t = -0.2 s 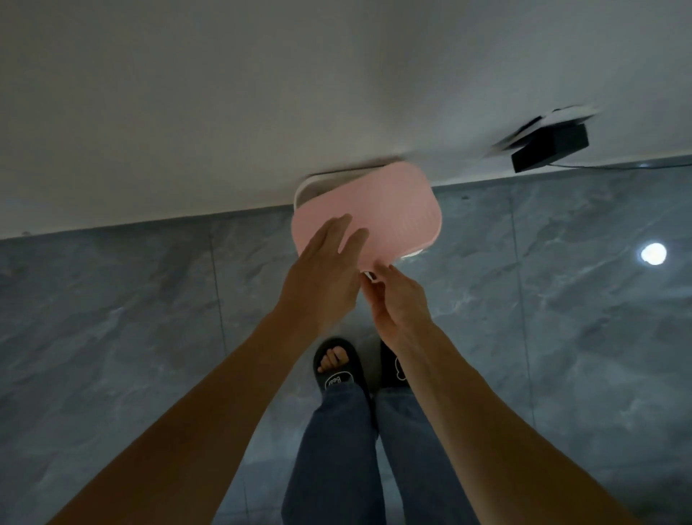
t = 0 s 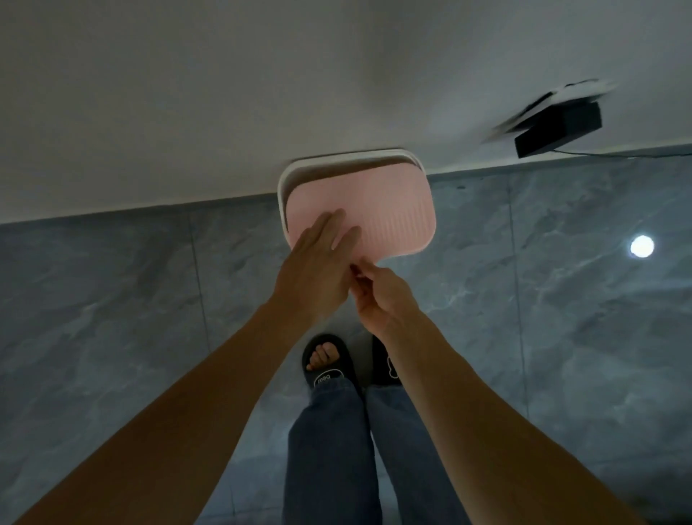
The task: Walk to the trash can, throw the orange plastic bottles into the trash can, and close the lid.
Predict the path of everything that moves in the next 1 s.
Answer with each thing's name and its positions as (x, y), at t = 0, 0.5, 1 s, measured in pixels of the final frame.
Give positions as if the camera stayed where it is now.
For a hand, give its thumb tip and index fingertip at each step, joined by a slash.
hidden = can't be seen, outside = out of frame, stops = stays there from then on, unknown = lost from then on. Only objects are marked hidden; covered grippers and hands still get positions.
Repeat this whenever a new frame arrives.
pink trash can lid: (361, 212) (353, 200) (353, 200)
right hand: (356, 262)/(348, 259) (352, 248)/(346, 248) (353, 249)/(351, 254)

